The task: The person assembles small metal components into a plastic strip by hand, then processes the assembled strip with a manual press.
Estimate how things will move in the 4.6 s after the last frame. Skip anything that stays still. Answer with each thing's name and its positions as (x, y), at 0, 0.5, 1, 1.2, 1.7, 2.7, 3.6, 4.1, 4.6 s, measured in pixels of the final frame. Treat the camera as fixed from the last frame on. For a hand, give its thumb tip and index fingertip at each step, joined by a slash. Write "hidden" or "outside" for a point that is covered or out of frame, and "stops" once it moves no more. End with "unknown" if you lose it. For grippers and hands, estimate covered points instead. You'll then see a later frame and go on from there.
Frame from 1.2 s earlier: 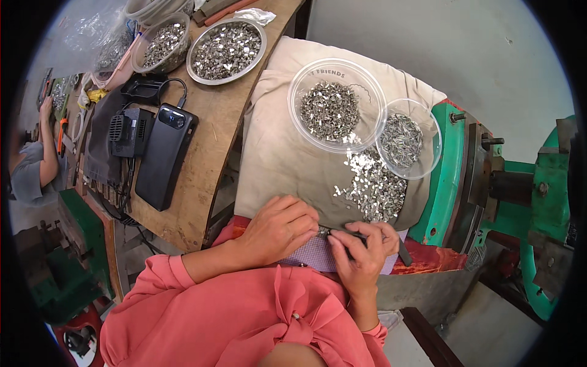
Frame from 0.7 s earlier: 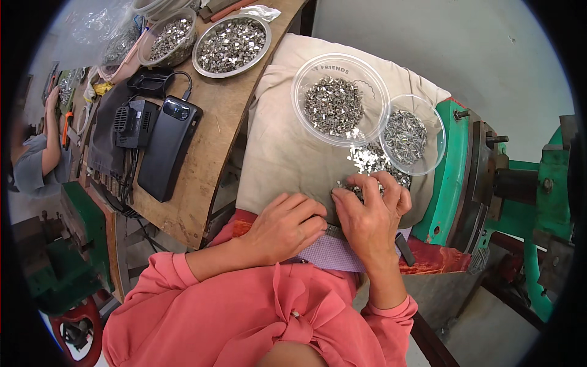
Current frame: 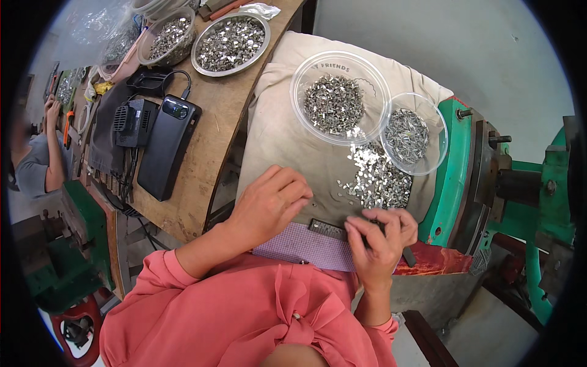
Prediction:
left hand: (301, 203)/(302, 198) (305, 210)/(310, 205) (318, 236)/(317, 229) (313, 235)/(312, 228) (312, 217)/(312, 213) (307, 226)/(305, 220) (308, 234)/(312, 225) (315, 238)/(315, 225) (300, 237)/(303, 222)
right hand: (347, 229)/(350, 223) (344, 200)/(344, 195) (349, 222)/(353, 219) (346, 239)/(350, 236) (357, 211)/(360, 206) (363, 214)/(363, 208) (355, 240)/(361, 237) (343, 240)/(348, 236) (355, 214)/(358, 207)

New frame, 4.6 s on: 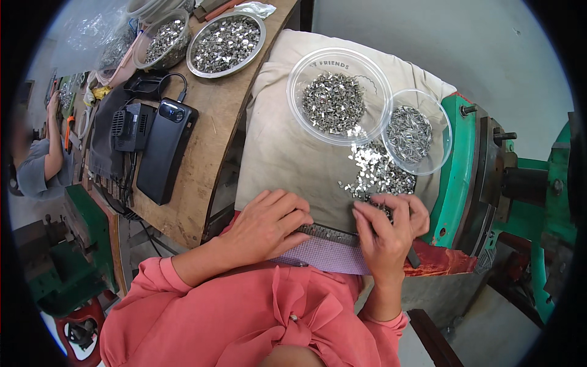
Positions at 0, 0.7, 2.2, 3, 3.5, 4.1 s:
small shiny metal component: hidden (342, 183) (342, 183) (342, 183) (346, 208) (336, 236)
left hand: (301, 239)/(304, 223) (308, 240)/(307, 228) (310, 239)/(316, 230) (311, 236)/(309, 231) (310, 237)/(311, 229) (314, 239)/(317, 228)
right hand: (357, 215)/(360, 208) (345, 206)/(346, 201) (347, 212)/(349, 207) (352, 201)/(354, 193) (350, 214)/(355, 211) (341, 244)/(344, 238)

